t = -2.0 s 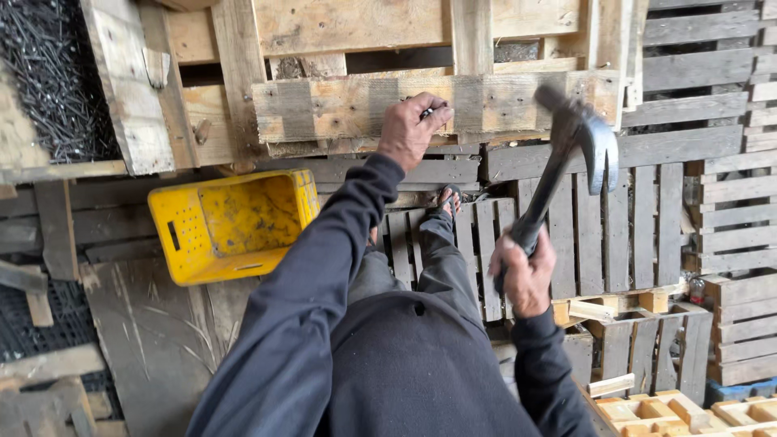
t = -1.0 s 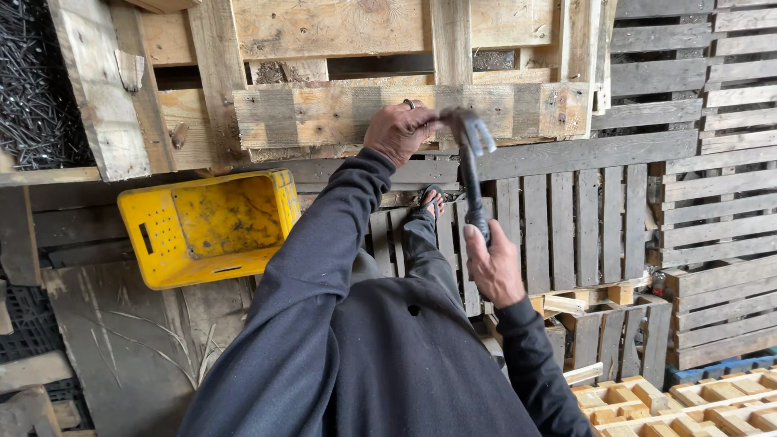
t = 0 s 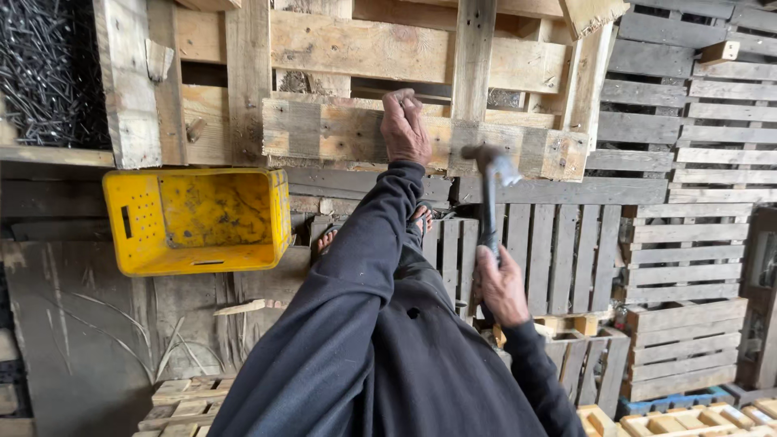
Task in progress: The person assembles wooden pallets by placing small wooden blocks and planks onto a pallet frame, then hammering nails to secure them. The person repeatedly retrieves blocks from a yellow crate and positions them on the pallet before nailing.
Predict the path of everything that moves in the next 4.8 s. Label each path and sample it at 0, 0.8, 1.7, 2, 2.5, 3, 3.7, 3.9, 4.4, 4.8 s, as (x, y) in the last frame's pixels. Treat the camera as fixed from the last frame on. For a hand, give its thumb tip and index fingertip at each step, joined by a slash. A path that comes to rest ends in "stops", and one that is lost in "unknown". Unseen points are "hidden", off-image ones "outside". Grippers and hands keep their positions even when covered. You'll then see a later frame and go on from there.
claw hammer: (489, 206) (521, 215) (491, 193) (519, 172) (595, 214) (710, 229) (468, 192) (467, 193) (464, 80) (477, 99)
handful of nails: (402, 102) (398, 91) (417, 128) (414, 127) hidden hidden hidden hidden hidden hidden
left hand: (409, 94)/(411, 87) (406, 85)/(399, 67) (431, 133)/(428, 124) (426, 122)/(430, 117) (376, 74)/(374, 59) (373, 76)/(377, 71) (424, 102)/(418, 103) (437, 109)/(433, 107) (298, 164)/(311, 157) (258, 123)/(250, 116)
right hand: (491, 252)/(488, 254) (488, 254)/(484, 254) (471, 242)/(475, 244) (503, 233)/(496, 234) (581, 235)/(570, 229) (646, 263)/(611, 230) (469, 227)/(466, 239) (475, 230)/(470, 243) (485, 124)/(504, 108) (386, 194)/(384, 177)

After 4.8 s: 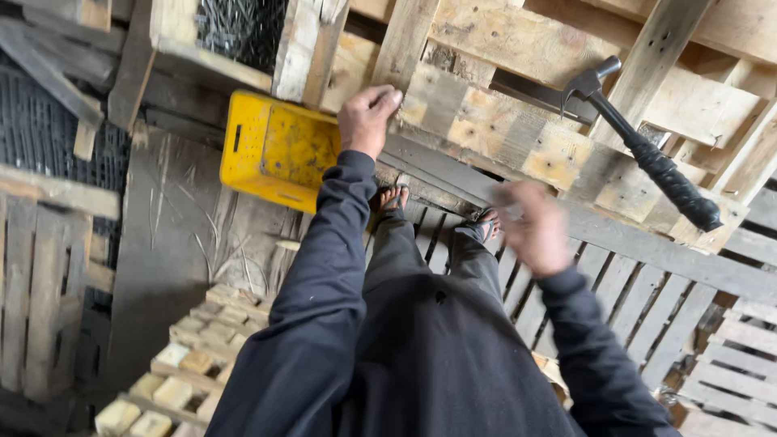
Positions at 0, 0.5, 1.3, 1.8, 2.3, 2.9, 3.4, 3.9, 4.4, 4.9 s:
claw hammer: (631, 140) (631, 140) (631, 140) (631, 140) (631, 140) (623, 124) (546, 110) (504, 211) (508, 194) (530, 183)
gray-striped plank with three blocks: (561, 155) (560, 169) (555, 175) (557, 171) (554, 156) stops
handful of nails: hidden hidden hidden (392, 118) (386, 169) (433, 77) (436, 73) (445, 107) (446, 114) (431, 88)
left hand: (398, 95)/(392, 87) (400, 148)/(429, 67) (413, 119)/(403, 92) (411, 117)/(400, 105) (373, 143)/(386, 145) (445, 68)/(440, 80) (446, 67)/(437, 81) (461, 108)/(460, 102) (464, 117)/(463, 110) (439, 79)/(446, 69)
right hand: (498, 202)/(502, 185) (430, 163)/(450, 148) (444, 157)/(440, 134) (453, 151)/(440, 132) (600, 187)/(625, 167) (627, 175)/(634, 172) (566, 125)/(559, 143) (480, 259)/(488, 256) (479, 235)/(484, 238) (502, 232)/(498, 235)

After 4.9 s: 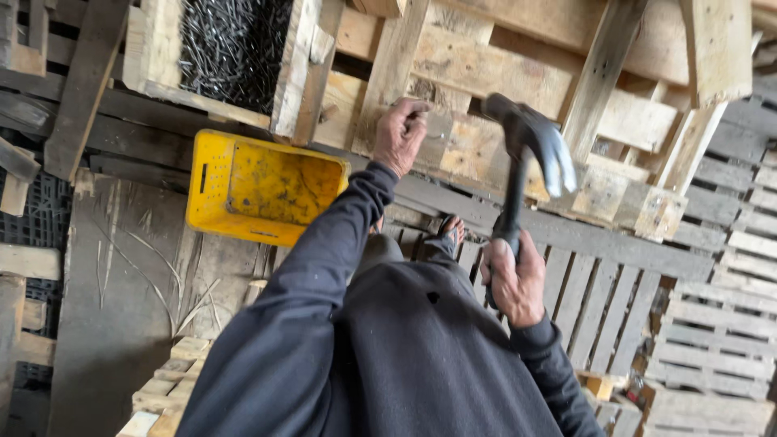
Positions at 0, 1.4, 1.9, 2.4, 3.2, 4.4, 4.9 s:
claw hammer: (515, 194) (639, 257) (581, 219) (470, 182) (479, 212) (457, 225) (438, 219)
gray-striped plank with three blocks: (540, 170) (528, 164) (524, 161) (536, 175) stops
left hand: (420, 110)/(425, 101) (375, 112)/(368, 109) (370, 103)/(365, 110) (362, 99)/(378, 105) (388, 126)/(390, 130) (415, 150)/(414, 144) (423, 146)/(426, 138)
right hand: (499, 239)/(492, 242) (539, 234)/(532, 214) (504, 217)/(500, 203) (479, 220)/(480, 227) (467, 241)/(464, 251) (449, 252)/(449, 263) (442, 254)/(445, 267)

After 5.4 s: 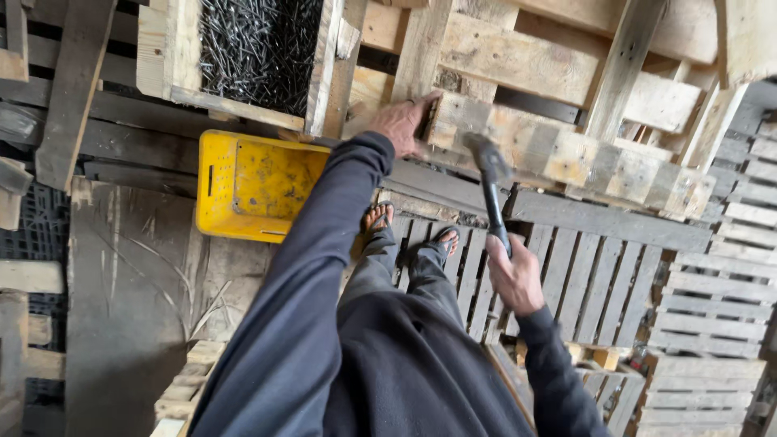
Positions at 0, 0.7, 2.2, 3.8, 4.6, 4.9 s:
claw hammer: (493, 206) (634, 235) (519, 86) hidden hidden hidden
gray-striped plank with three blocks: (568, 158) (569, 153) (560, 156) hidden outside outside
left hand: (423, 154)/(435, 83) (427, 141)/(442, 79) (339, 47)/(336, 24) (299, 360)/(293, 332) outside outside
right hand: (496, 244)/(493, 251) (608, 264)/(584, 243) (539, 127)/(553, 122) unknown

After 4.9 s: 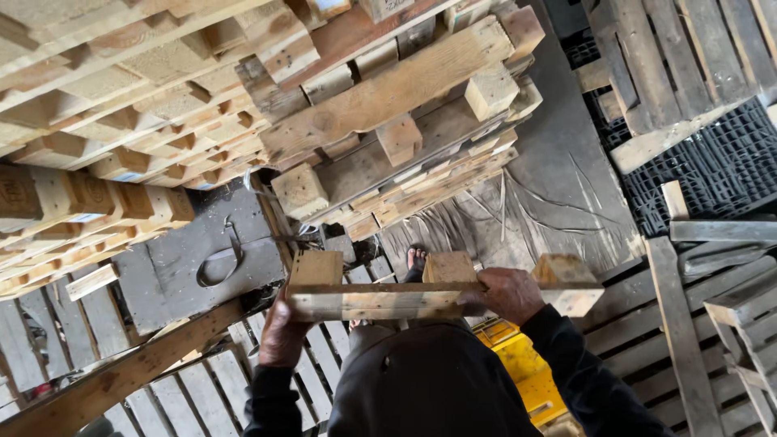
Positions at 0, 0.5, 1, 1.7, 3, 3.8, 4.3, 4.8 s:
gray-striped plank with three blocks: (443, 297) (421, 129) (410, 61) (409, 68) (406, 53) (401, 48) stops
reddish plank with three blocks: (370, 27) (370, 27) (370, 27) (370, 27) (370, 27) (370, 27) outside outside
left hand: (274, 303)/(293, 276) (280, 204)/(274, 173) (318, 130)/(253, 88) (318, 143)/(258, 101) (322, 130)/(258, 81) (266, 30)/(230, 31) (307, 51)/(232, 32) (293, 61)/(220, 50)
right hand: (461, 303)/(489, 292) (444, 153)/(458, 127) (417, 83)/(426, 45) (411, 86)/(429, 41) (428, 317)/(432, 309) (479, 185)/(472, 181) outside outside

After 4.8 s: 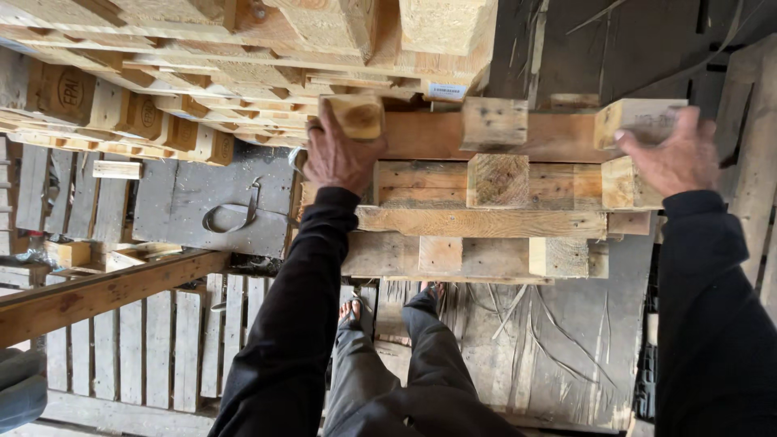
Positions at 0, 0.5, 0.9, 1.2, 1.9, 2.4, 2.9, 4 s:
gray-striped plank with three blocks: (495, 182) (495, 182) (502, 203) (526, 119) (483, 97) (433, 118) (432, 110) (420, 147)
reddish plank with three blocks: (495, 131) (469, 152) stops
left hand: (385, 138)/(320, 94) (370, 138)/(292, 89) (332, 178)/(331, 176) (272, 136)/(270, 130) (270, 100)/(264, 70) (259, 121)/(243, 91) (255, 107)/(271, 99) (299, 231)/(312, 223)
right hand: (616, 134)/(675, 108) (654, 125)/(681, 115) (703, 191)/(708, 188) (749, 172)/(759, 144) (693, 149)/(705, 131) (605, 163)/(632, 130) (603, 165)/(636, 127) (498, 309)/(496, 293)

